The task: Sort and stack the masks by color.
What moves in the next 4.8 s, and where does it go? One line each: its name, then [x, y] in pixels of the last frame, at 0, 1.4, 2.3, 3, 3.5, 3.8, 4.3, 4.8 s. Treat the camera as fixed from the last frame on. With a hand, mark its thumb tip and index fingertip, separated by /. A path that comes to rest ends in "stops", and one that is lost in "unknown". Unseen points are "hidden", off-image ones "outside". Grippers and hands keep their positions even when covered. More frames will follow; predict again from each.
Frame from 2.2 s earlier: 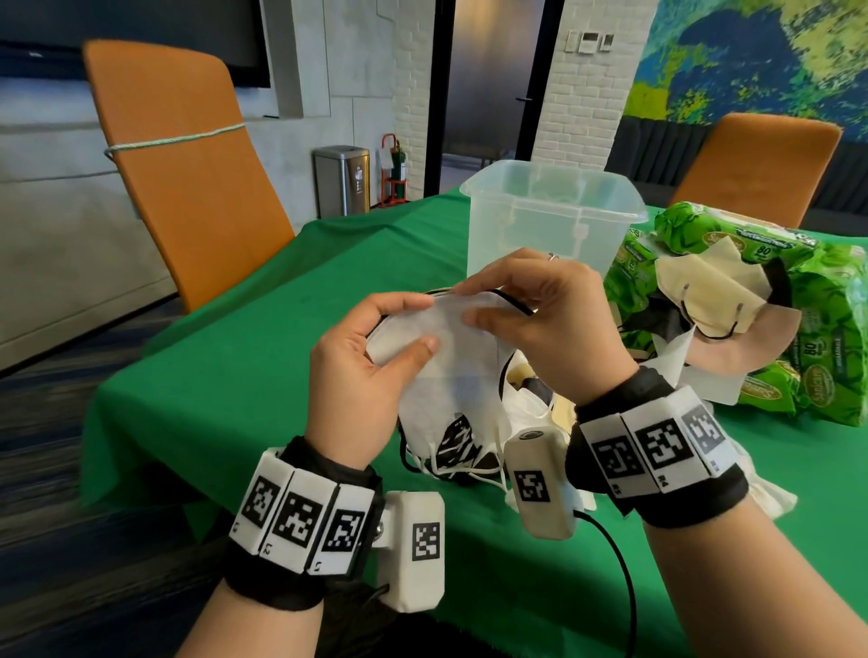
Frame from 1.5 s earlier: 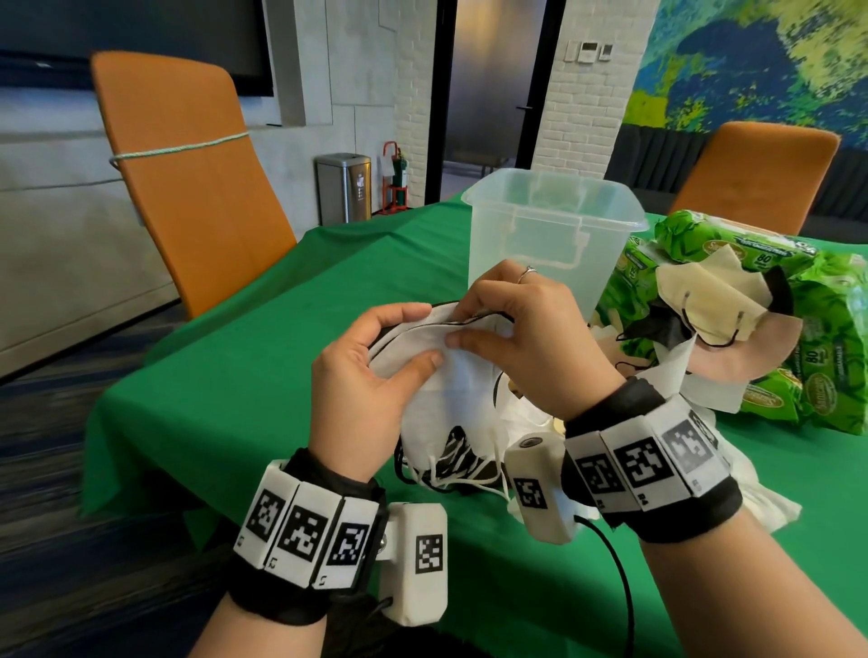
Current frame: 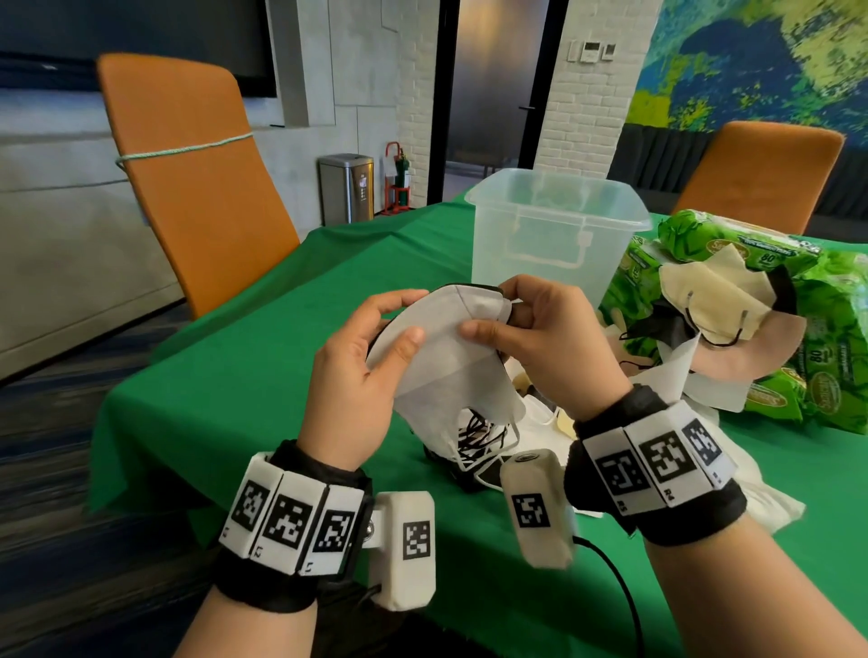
stack of masks with white top: [448, 366] [440, 377] [437, 376] [439, 379] [444, 380] [446, 377] [448, 379] [440, 385]
left hand: [425, 327]/[433, 296] [425, 340]/[433, 304] [424, 342]/[418, 281] [429, 344]/[426, 282] [432, 346]/[432, 288] [430, 345]/[436, 291] [436, 346]/[431, 291] [447, 357]/[451, 328]
right hand: [453, 324]/[484, 320] [436, 325]/[454, 312] [431, 314]/[447, 283] [433, 305]/[463, 306] [437, 308]/[448, 295] [438, 304]/[457, 311] [447, 307]/[451, 306] [433, 353]/[465, 359]

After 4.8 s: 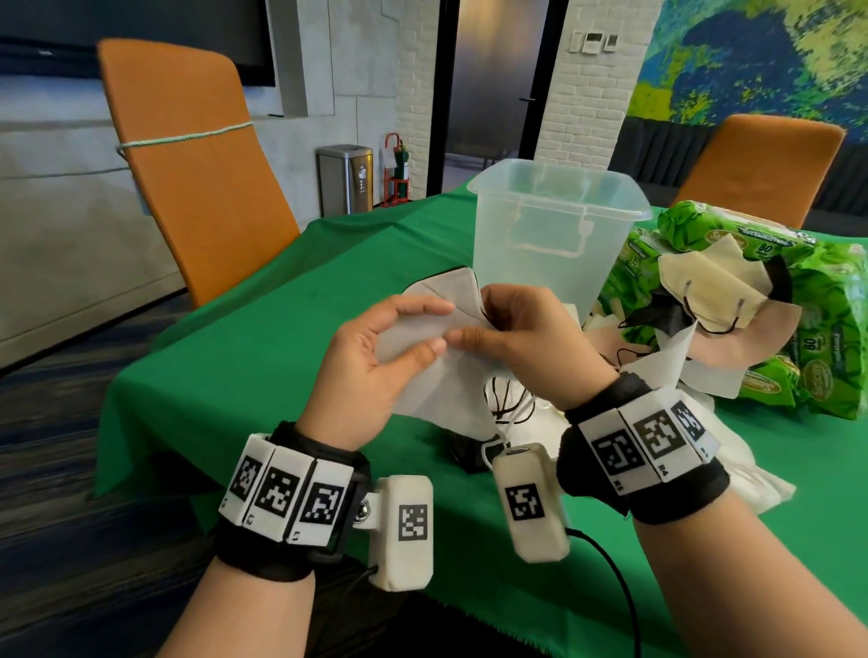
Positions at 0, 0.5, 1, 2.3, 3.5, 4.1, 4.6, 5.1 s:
stack of masks with white top: [445, 366] [429, 344] [439, 340] [461, 319] [432, 308] [434, 308] [437, 309] [440, 288]
pink face mask: hidden hidden hidden [613, 341] [600, 265] [588, 315] [584, 303] [620, 234]
pale yellow face masks: hidden hidden hidden [585, 399] [627, 291] [599, 339] [609, 360] [600, 295]
black face mask: hidden hidden hidden [565, 350] [573, 292] [541, 323] [541, 318] [559, 233]
white face mask: hidden hidden hidden [650, 433] [631, 366] [595, 386] [570, 438] [570, 438]
left hand: [452, 338]/[456, 310] [415, 332]/[417, 318] [429, 345]/[427, 313] [441, 338]/[461, 308] [413, 329]/[432, 291] [415, 334]/[430, 292] [417, 335]/[433, 291] [438, 330]/[438, 273]
right hand: [437, 336]/[469, 342] [491, 367]/[502, 366] [504, 382]/[520, 381] [606, 376]/[610, 345] [629, 288]/[630, 269] [604, 329]/[564, 323] [577, 310]/[578, 285] [600, 242]/[609, 228]

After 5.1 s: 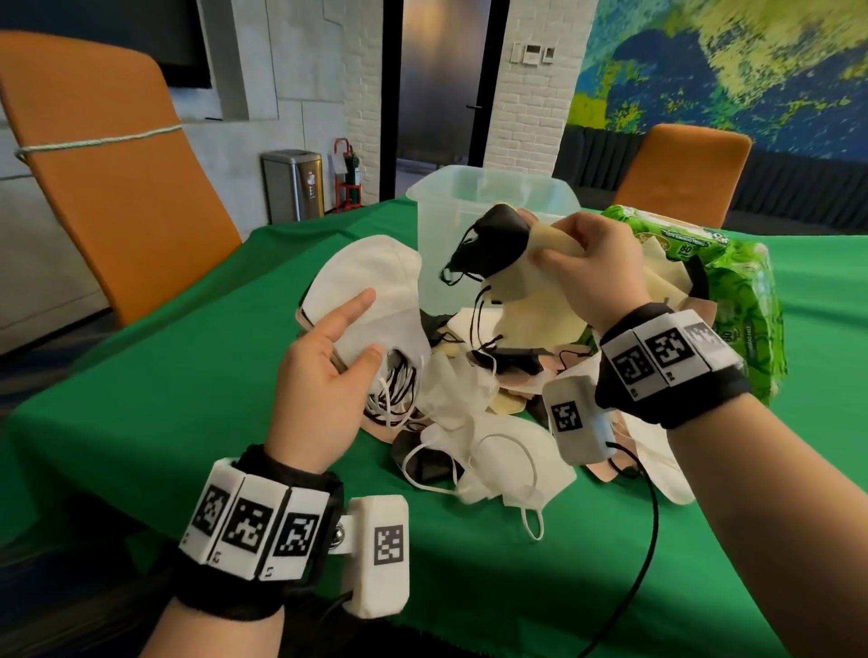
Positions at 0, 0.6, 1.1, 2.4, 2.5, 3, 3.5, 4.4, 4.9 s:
stack of masks with white top: [373, 301] [355, 271] [362, 273] [296, 285] [293, 285] [301, 293] [304, 290] [291, 301] [288, 300]
pink face mask: [549, 241] [443, 321] [432, 328] [459, 367] [457, 360] [449, 344] [441, 349] [435, 308] [455, 276]
pale yellow face masks: [532, 301] [391, 321] [362, 321] [413, 302] [410, 302] [401, 313] [392, 316] [391, 284] [420, 231]
black face mask: [491, 241] [437, 240] hidden [370, 287] [367, 286] [374, 297] [376, 288] [351, 306] [366, 305]
left hand: [373, 344]/[369, 286] [437, 323]/[408, 280] [407, 332]/[364, 268] [375, 335]/[356, 297] [370, 331]/[355, 296] [365, 333]/[363, 302] [361, 339]/[365, 349] [366, 343]/[367, 308] [354, 322]/[365, 299]
right hand: [531, 249]/[539, 236] [446, 296]/[406, 286] [409, 331]/[418, 259] [469, 337]/[465, 322] [466, 339]/[453, 322] [440, 326]/[420, 327] [441, 312]/[427, 308] [461, 278]/[455, 273] [492, 245]/[472, 241]

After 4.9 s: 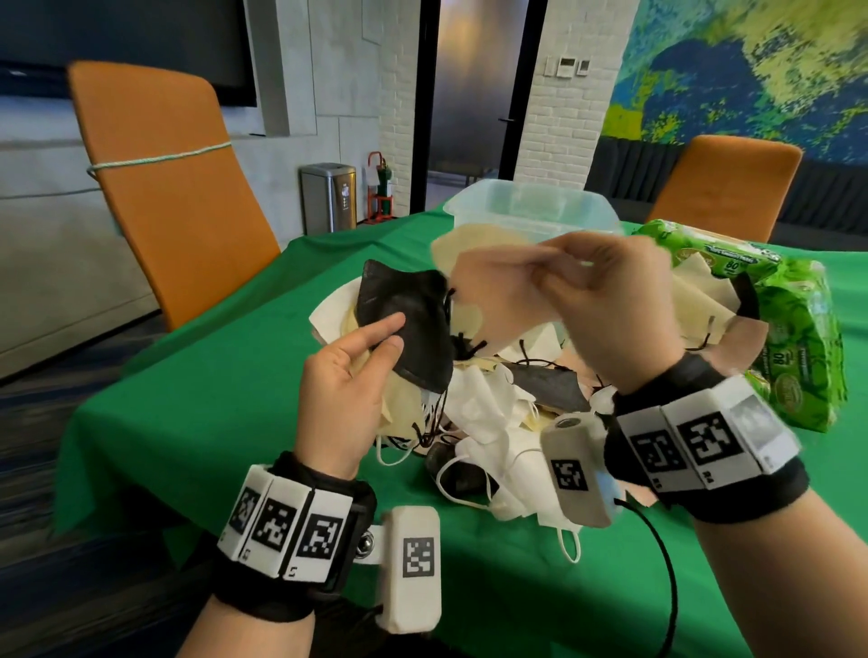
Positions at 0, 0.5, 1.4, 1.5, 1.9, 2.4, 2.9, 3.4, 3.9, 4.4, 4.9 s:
stack of masks with white top: [335, 312] [330, 317] [338, 311] [344, 312] [346, 315] [330, 317] [329, 320] [334, 321] [351, 314] [334, 315] [368, 318]
pink face mask: [499, 292] [401, 412] [427, 294] [415, 309] [424, 357] [456, 344] [417, 322] [419, 358] [442, 391] [456, 364] [462, 379]
pale yellow face masks: [468, 247] [408, 335] [417, 367] [410, 402] [397, 412] [398, 358] [411, 388] [383, 366] [383, 385] [382, 403] [392, 411]
black face mask: [410, 319] [401, 290] [376, 288] [379, 283] [384, 289] [379, 290] [361, 295] [384, 291] [403, 295] [391, 304] [411, 309]
left hand: [397, 334]/[409, 312] [396, 340]/[407, 335] [390, 339]/[402, 306] [393, 333]/[414, 311] [396, 340]/[420, 321] [381, 330]/[393, 315] [370, 335]/[393, 317] [408, 316]/[415, 327] [418, 355]/[423, 316] [399, 349]/[405, 309] [421, 373]/[430, 324]
right hand: [538, 261]/[517, 257] [434, 421]/[409, 421] [436, 334]/[452, 323] [401, 363]/[417, 353] [419, 337]/[425, 289] [467, 324]/[472, 305] [460, 360]/[459, 351] [454, 402]/[426, 407] [433, 331]/[432, 297] [452, 312]/[460, 308] [432, 339]/[425, 283]

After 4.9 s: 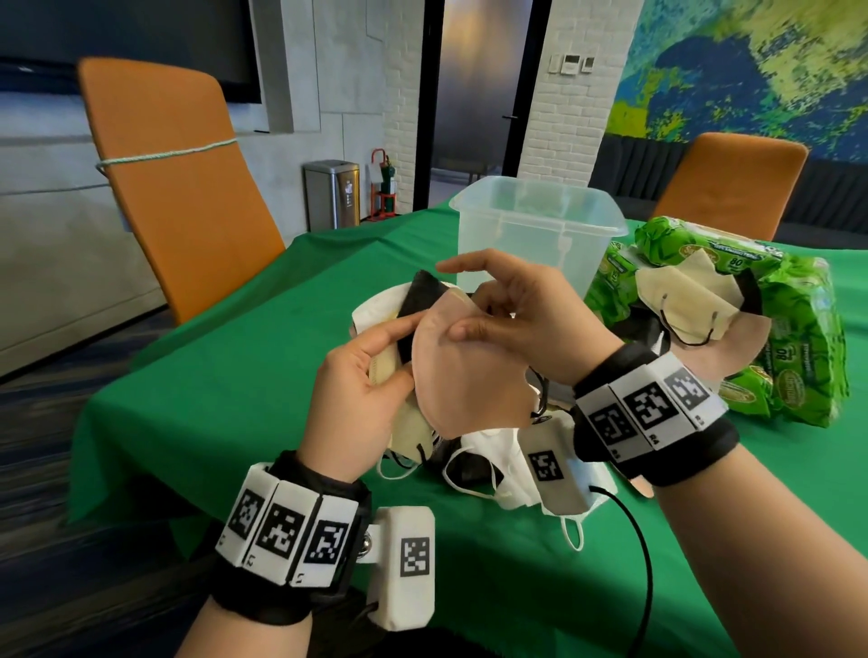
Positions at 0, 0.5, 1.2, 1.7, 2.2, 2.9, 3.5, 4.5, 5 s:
stack of masks with white top: [377, 309] [398, 300] [393, 284] [410, 286] [396, 303] [403, 307] [388, 322] [396, 362] [405, 360]
pink face mask: [468, 369] [470, 369] [464, 387] [450, 403] [454, 378] [460, 347] [456, 345] [453, 333] [462, 372]
pale yellow face masks: [400, 400] [401, 359] [395, 336] [407, 324] [418, 317] [406, 361] [401, 352] hidden hidden
black face mask: [419, 301] [421, 332] hidden hidden hidden hidden hidden hidden hidden
left hand: [428, 363]/[438, 315] [426, 373]/[438, 306] [402, 344]/[404, 291] [412, 340]/[411, 279] [407, 345]/[407, 290] [390, 334]/[396, 284] [415, 354]/[361, 276] [442, 361]/[413, 313] [444, 370]/[437, 310]
right hand: [439, 330]/[433, 275] [441, 324]/[465, 311] [457, 338]/[467, 327] [421, 349]/[423, 336] [449, 326]/[449, 328] [475, 298]/[495, 262] [480, 290]/[464, 288] [476, 279]/[473, 289] [436, 344]/[443, 325]

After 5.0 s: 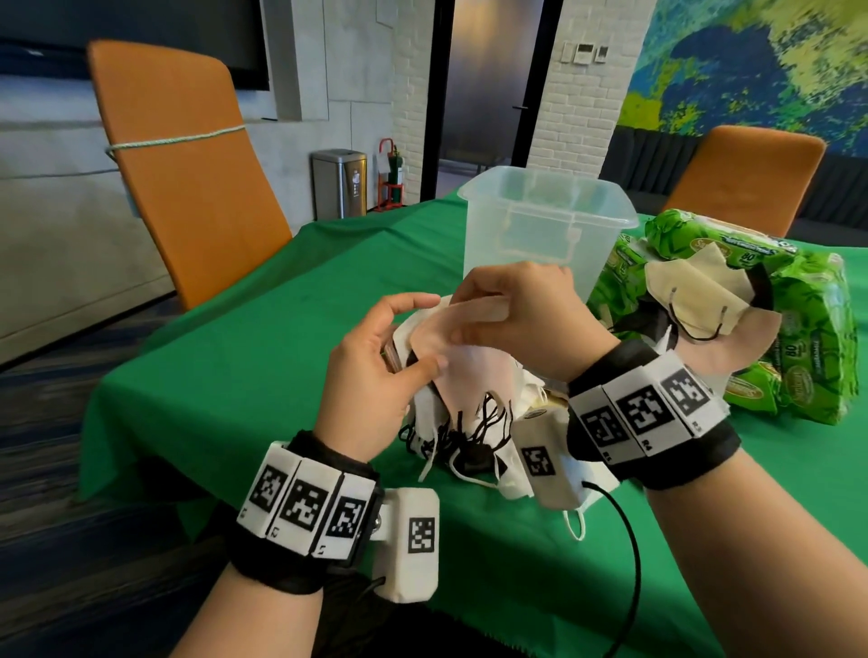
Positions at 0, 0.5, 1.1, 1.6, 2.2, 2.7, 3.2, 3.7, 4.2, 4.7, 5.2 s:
stack of masks with white top: [411, 346] [410, 346] [415, 330] [408, 347] [409, 359] [412, 357] [413, 370] [409, 369] [416, 372] [414, 372] [413, 378]
pink face mask: [468, 360] [483, 364] [482, 371] [466, 353] [465, 375] [469, 373] [464, 379] [466, 386] [473, 389] [466, 390] [464, 385]
black face mask: hidden [424, 335] [423, 358] [408, 336] [405, 339] [410, 342] [414, 339] [425, 335] [430, 331] hidden hidden
left hand: [450, 357]/[444, 296] [447, 345]/[432, 311] [406, 329]/[412, 297] [426, 376]/[435, 309] [428, 340]/[429, 295] [437, 343]/[446, 301] [420, 341]/[427, 299] [414, 348]/[426, 318] [439, 340]/[442, 312] [414, 329]/[447, 322] [431, 352]/[437, 326]
right hand: [442, 331]/[449, 312] [470, 335]/[484, 315] [464, 343]/[486, 314] [446, 324]/[467, 292] [453, 331]/[455, 322] [450, 333]/[445, 303] [451, 343]/[411, 317] [454, 342]/[444, 337] [447, 357]/[440, 309] [441, 357]/[447, 330] [445, 355]/[458, 317]

